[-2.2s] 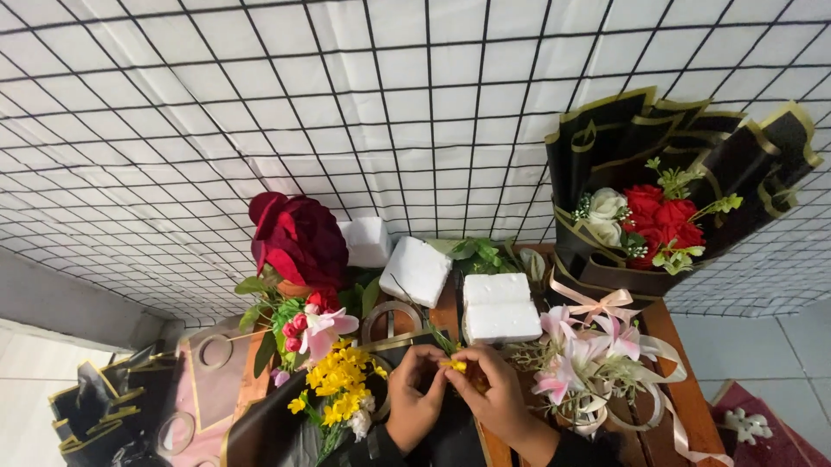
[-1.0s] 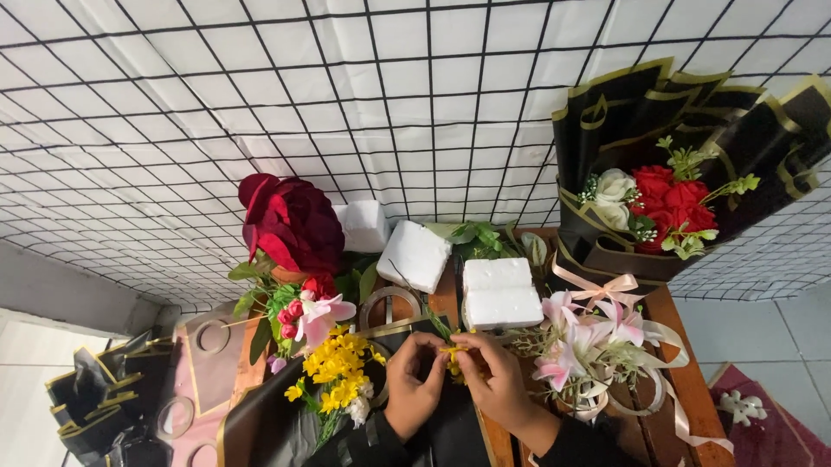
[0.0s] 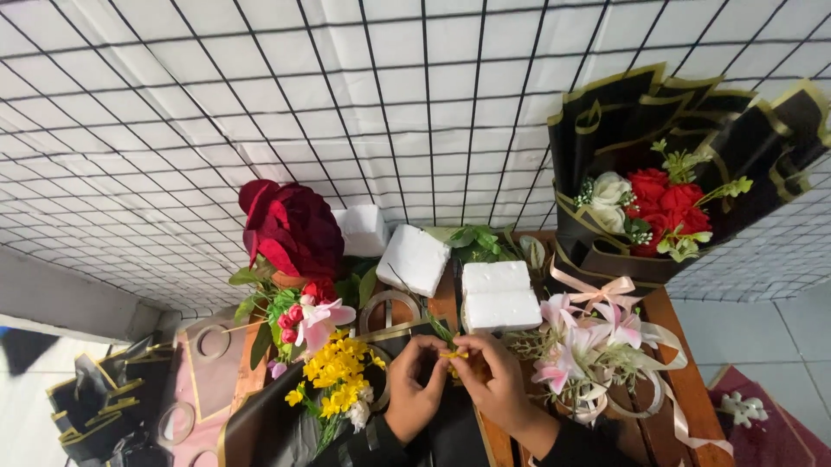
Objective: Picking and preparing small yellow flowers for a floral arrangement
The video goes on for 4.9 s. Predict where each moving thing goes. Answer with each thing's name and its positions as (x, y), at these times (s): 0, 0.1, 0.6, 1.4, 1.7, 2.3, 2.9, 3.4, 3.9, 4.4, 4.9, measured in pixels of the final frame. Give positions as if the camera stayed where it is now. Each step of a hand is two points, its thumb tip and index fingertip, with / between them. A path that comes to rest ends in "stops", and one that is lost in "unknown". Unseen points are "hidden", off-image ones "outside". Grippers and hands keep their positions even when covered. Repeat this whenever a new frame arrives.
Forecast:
left hand: (448, 354)/(446, 351) (453, 355)/(449, 349) (449, 354)/(450, 359) (456, 359)/(457, 365) (446, 353)/(450, 360) (453, 360)/(454, 362) (449, 353)/(448, 359) (451, 361)/(453, 363) (450, 355)/(450, 360) (443, 350)/(448, 355) (437, 347)/(443, 354)
right hand: (455, 360)/(455, 343) (460, 359)/(457, 340) (451, 361)/(456, 350) (469, 350)/(459, 358) (462, 358)/(459, 347) (457, 357)/(462, 362) (464, 356)/(461, 337) (449, 367)/(457, 362) (456, 362)/(461, 353) (465, 356)/(461, 341) (472, 356)/(466, 337)

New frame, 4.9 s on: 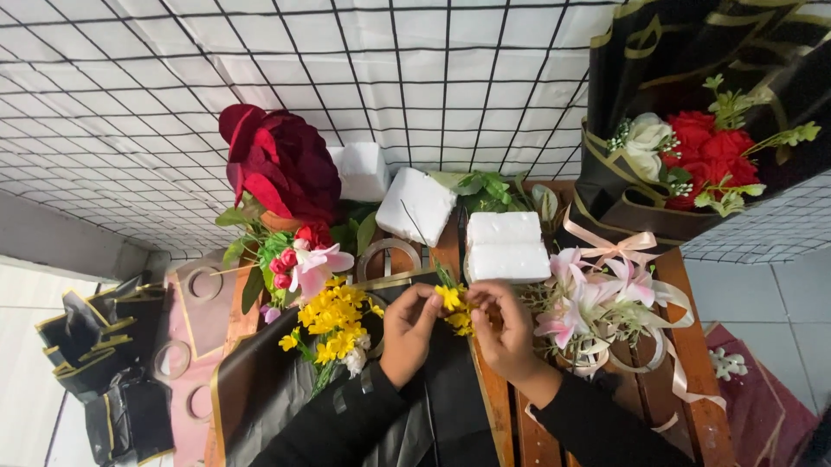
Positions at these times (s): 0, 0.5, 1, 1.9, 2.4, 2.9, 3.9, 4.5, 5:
small yellow flower sprig: (452, 302) (441, 294) (459, 302) (466, 320) (461, 318) (457, 330) (452, 320) (446, 306) (443, 298)
left hand: (439, 298)/(444, 305) (416, 287)/(431, 290) (445, 302)/(454, 283) (453, 312)/(459, 310) (453, 313)/(452, 302) (449, 321)/(458, 314) (445, 311)/(450, 300) (433, 297)/(435, 288) (432, 295)/(434, 280)
right hand: (476, 309)/(470, 289) (460, 306)/(456, 310) (480, 298)/(475, 295) (464, 315)/(466, 296) (457, 324)/(465, 298) (472, 309)/(471, 300) (466, 308)/(468, 296) (444, 327)/(465, 291) (451, 301)/(458, 308)

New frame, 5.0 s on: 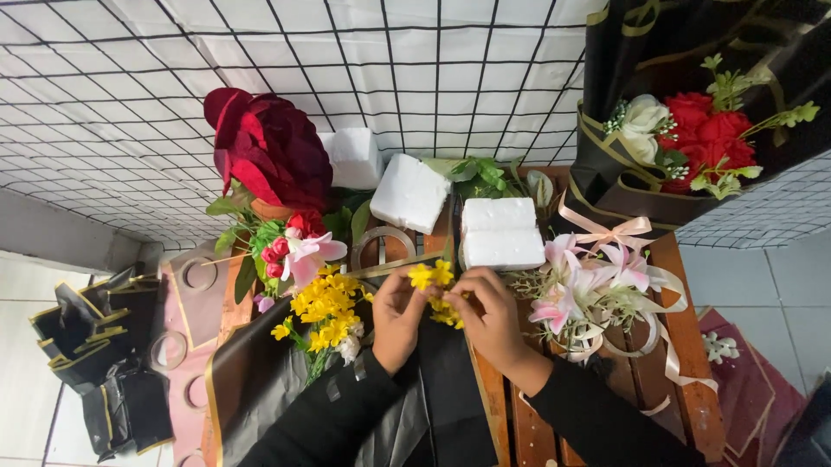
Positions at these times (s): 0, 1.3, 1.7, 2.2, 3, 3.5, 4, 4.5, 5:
left hand: (426, 283)/(428, 268) (444, 295)/(431, 270) (440, 293)/(429, 272) (438, 291)/(428, 274) (442, 293)/(435, 275) (437, 290)/(429, 273) (439, 292)/(429, 273) (437, 288)/(426, 271) (433, 284)/(421, 268)
right hand: (445, 288)/(452, 296) (467, 284)/(464, 275) (453, 296)/(460, 280) (443, 303)/(460, 280) (449, 293)/(456, 288) (454, 291)/(458, 295) (456, 288)/(455, 291) stops

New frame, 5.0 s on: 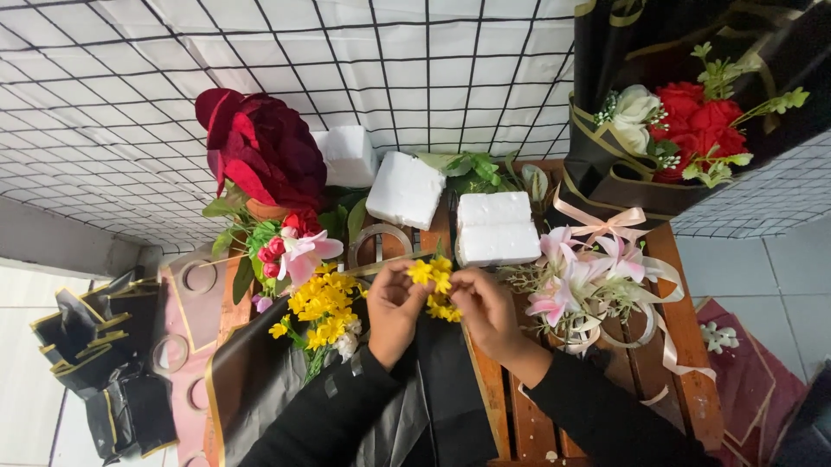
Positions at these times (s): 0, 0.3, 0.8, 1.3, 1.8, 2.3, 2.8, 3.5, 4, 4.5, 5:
left hand: (430, 280)/(417, 265) (415, 274)/(402, 260) (426, 287)/(417, 258) (419, 284)/(415, 260) (439, 295)/(426, 260) (442, 298)/(429, 266) (433, 290)/(420, 263) (435, 287)/(423, 260) (430, 284)/(419, 261) (436, 289)/(425, 264) (444, 298)/(432, 268)
right hand: (456, 287)/(449, 285) (435, 298)/(438, 288) (444, 287)/(456, 293) (443, 290)/(444, 286) (454, 290)/(451, 286) (459, 284)/(453, 291) (450, 290)/(446, 284) (447, 291)/(448, 278) (438, 308)/(451, 273) (445, 302)/(451, 284) (455, 280)/(456, 298)

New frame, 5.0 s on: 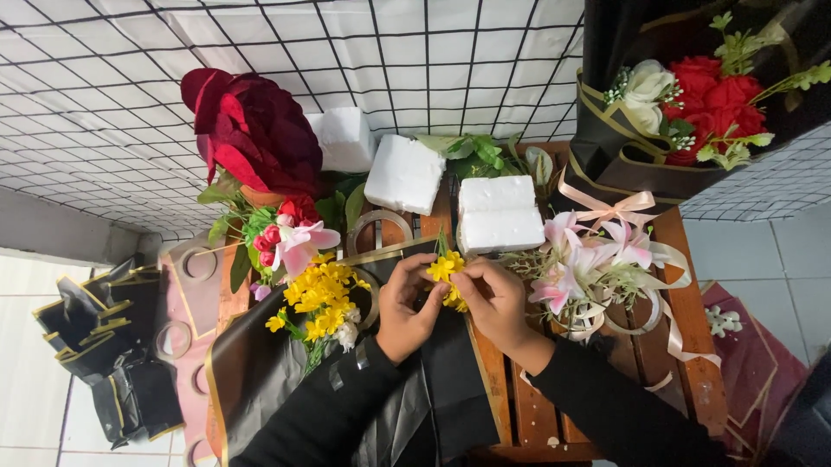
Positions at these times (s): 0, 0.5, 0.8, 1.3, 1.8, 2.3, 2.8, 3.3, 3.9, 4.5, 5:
small yellow flower sprig: (447, 271) (442, 268) (440, 267) (431, 262) (433, 261) (435, 264) (437, 267) (432, 268) (440, 269) stops
left hand: (445, 285)/(432, 255) (443, 283)/(424, 247) (441, 281)/(425, 247) (427, 269)/(409, 241) (417, 266)/(402, 238) (430, 277)/(417, 242) (442, 281)/(427, 245) (431, 273)/(423, 244) (437, 279)/(428, 245) stops
right hand: (456, 268)/(457, 286) (455, 269)/(457, 276) (453, 274)/(453, 269) (443, 294)/(457, 268) (443, 283)/(447, 277) (449, 280)/(446, 274) (459, 271)/(449, 276) (459, 281)/(445, 266) (463, 268)/(452, 278) stops

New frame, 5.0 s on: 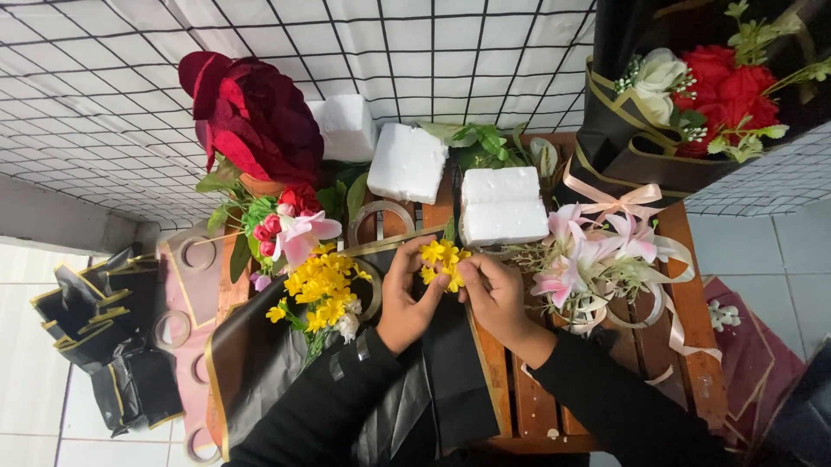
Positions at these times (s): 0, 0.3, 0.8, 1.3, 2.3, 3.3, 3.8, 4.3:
right hand: (464, 262)/(458, 276) (443, 275)/(448, 267) (451, 281)/(450, 264) (465, 263)/(458, 275) (457, 267)/(458, 249) (458, 275)/(460, 252) (458, 274)/(457, 254) (455, 271)/(454, 260)

